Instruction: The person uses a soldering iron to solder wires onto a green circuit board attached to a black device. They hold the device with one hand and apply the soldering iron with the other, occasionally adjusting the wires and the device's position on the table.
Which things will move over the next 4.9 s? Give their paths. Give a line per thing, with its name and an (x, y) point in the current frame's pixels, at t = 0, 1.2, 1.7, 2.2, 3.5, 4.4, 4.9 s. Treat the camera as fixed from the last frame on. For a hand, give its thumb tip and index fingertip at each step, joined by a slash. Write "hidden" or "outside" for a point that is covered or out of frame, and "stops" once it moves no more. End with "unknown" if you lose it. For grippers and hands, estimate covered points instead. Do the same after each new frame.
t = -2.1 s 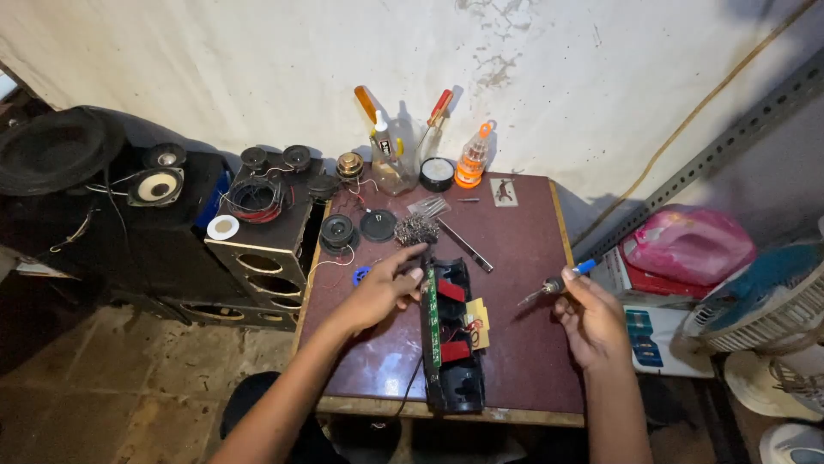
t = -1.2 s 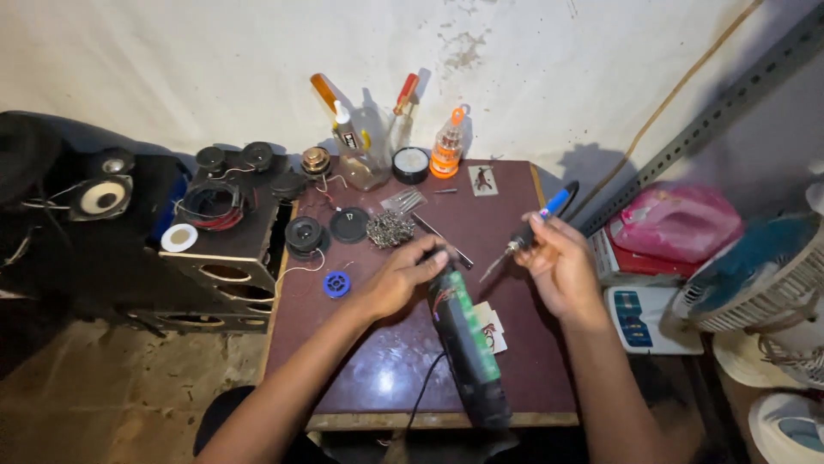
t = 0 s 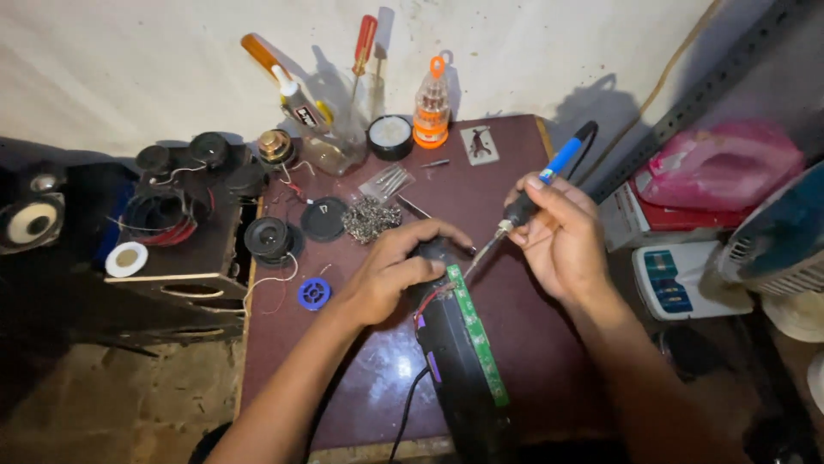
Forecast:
blue-handled soldering iron: (528, 202) (521, 213) (521, 213) (524, 211) (525, 210) (547, 206) (541, 209)
black device with green circuit board: (461, 351) (461, 355) (460, 355) (460, 355) (460, 355) (476, 348) (479, 344)
left hand: (446, 263)/(470, 238) (444, 284)/(471, 238) (442, 288)/(471, 241) (442, 288)/(472, 239) (441, 288)/(471, 238) (451, 288)/(470, 243) (452, 287)/(469, 241)
right hand: (530, 181)/(520, 183) (521, 190)/(515, 193) (520, 189)/(514, 193) (528, 187)/(522, 190) (528, 186)/(523, 191) (554, 181)/(547, 190) (548, 184)/(543, 190)

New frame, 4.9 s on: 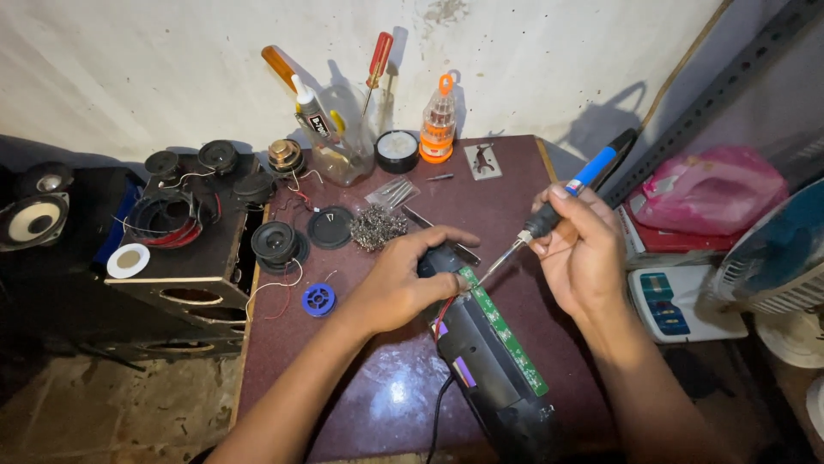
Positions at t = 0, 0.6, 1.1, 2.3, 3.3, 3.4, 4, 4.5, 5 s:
black device with green circuit board: (485, 348) (485, 349) (485, 350) (463, 354) (462, 357) (466, 355) (481, 348) (466, 353) (461, 354)
left hand: (461, 285)/(478, 242) (459, 286)/(477, 243) (460, 283)/(479, 240) (449, 289)/(475, 247) (445, 290)/(470, 249) (447, 290)/(467, 249) (454, 286)/(468, 249) (442, 294)/(463, 266) (432, 300)/(444, 288)

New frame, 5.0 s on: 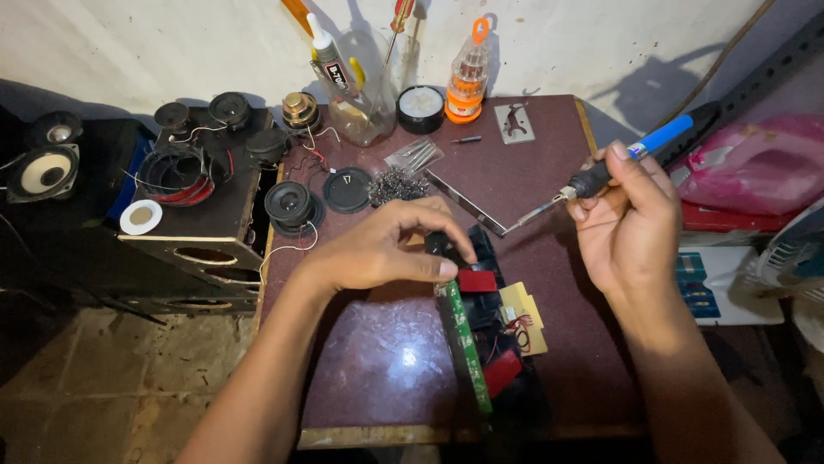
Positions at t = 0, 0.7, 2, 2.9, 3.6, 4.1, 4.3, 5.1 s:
blue-handled soldering iron: (595, 178) (594, 177) (593, 175) (595, 175) (599, 173) (609, 172) (607, 171) (636, 162)
black device with green circuit board: (487, 333) (492, 336) (491, 334) (480, 331) (487, 339) (485, 347) (482, 356) (457, 299)
left hand: (457, 274)/(470, 261) (455, 284)/(471, 266) (454, 289)/(477, 261) (445, 278)/(468, 229) (440, 283)/(465, 237) (449, 270)/(428, 314) (511, 314)/(460, 299) (465, 287)/(420, 275)
right hand: (613, 149)/(606, 161) (612, 148)/(606, 161) (610, 149)/(607, 160) (612, 148)/(606, 160) (614, 149)/(613, 158) (632, 142)/(621, 154) (632, 143)/(621, 153) (666, 137)/(656, 154)

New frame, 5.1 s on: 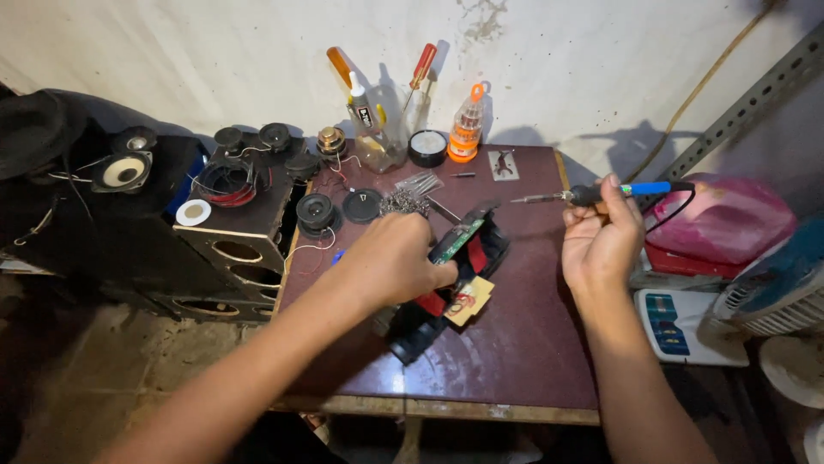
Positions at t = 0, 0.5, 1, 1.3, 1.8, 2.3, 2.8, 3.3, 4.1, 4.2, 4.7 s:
blue-handled soldering iron: (590, 195) (592, 194) (593, 193) (592, 193) (593, 194) (586, 190) (549, 207) (552, 214) stops
black device with green circuit board: (444, 284) (434, 269) (449, 289) (449, 275) (439, 265) (444, 270) (456, 266) (448, 274) stops
left hand: (451, 273)/(417, 264) (448, 292)/(420, 257) (432, 304)/(438, 274) (436, 290)/(456, 253) (447, 308)/(449, 227) (418, 302)/(460, 239) (480, 299)/(493, 258) (432, 360)/(468, 277) (334, 218)/(305, 188) (331, 220)/(309, 193) (335, 223)/(312, 196)
right hand: (610, 177)/(604, 190) (613, 174)/(605, 190) (615, 176)/(605, 189) (616, 176)/(605, 189) (614, 175)/(603, 187) (595, 182)/(592, 183) (540, 204)/(539, 184) (540, 215)/(541, 194) stops

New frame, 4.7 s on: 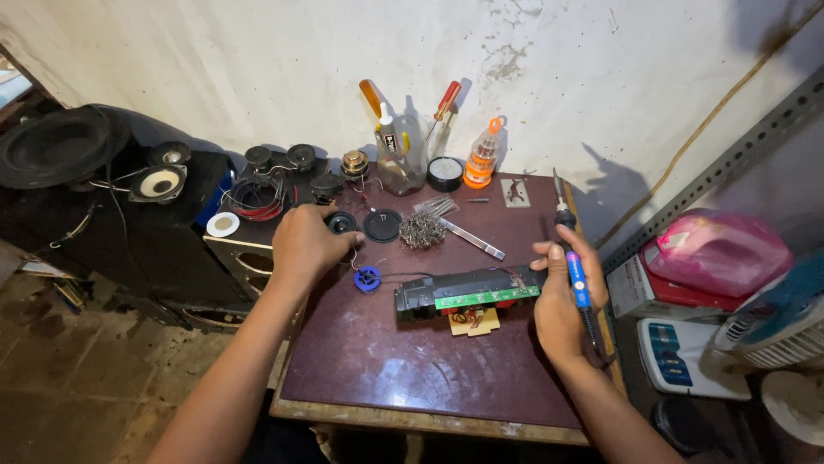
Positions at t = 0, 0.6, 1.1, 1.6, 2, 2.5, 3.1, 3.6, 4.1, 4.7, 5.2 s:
black device with green circuit board: (469, 294) (470, 295) (471, 293) (469, 279) (466, 276) stops
left hand: (358, 240)/(337, 214) (359, 239)/(338, 214) (410, 355)/(424, 262) (392, 304)/(421, 256) (381, 295)/(416, 247) (416, 307)/(422, 243) (486, 310)/(515, 290) (493, 314)/(508, 294) (494, 313)/(501, 283) (499, 314)/(508, 291) (496, 313)/(501, 288)

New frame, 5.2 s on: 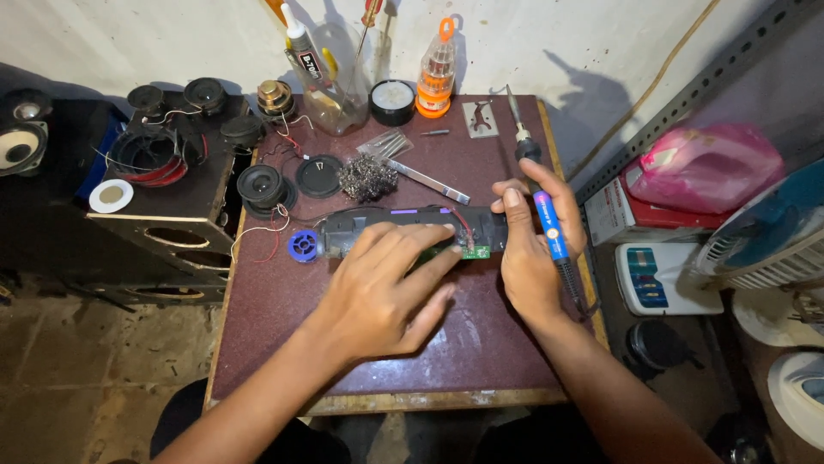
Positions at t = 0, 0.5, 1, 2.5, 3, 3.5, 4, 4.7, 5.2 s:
steel wool ball: (368, 178) (368, 178) (368, 178) (368, 178) (368, 178) (367, 181) (380, 200) (390, 199) (388, 196)
left hand: (452, 287)/(456, 254) (458, 285)/(464, 252) (457, 274)/(463, 247) (452, 272)/(466, 256) (456, 277)/(464, 260) (335, 180)/(349, 154) (390, 180)/(385, 197) (364, 182)/(376, 181) (367, 207)/(374, 194)

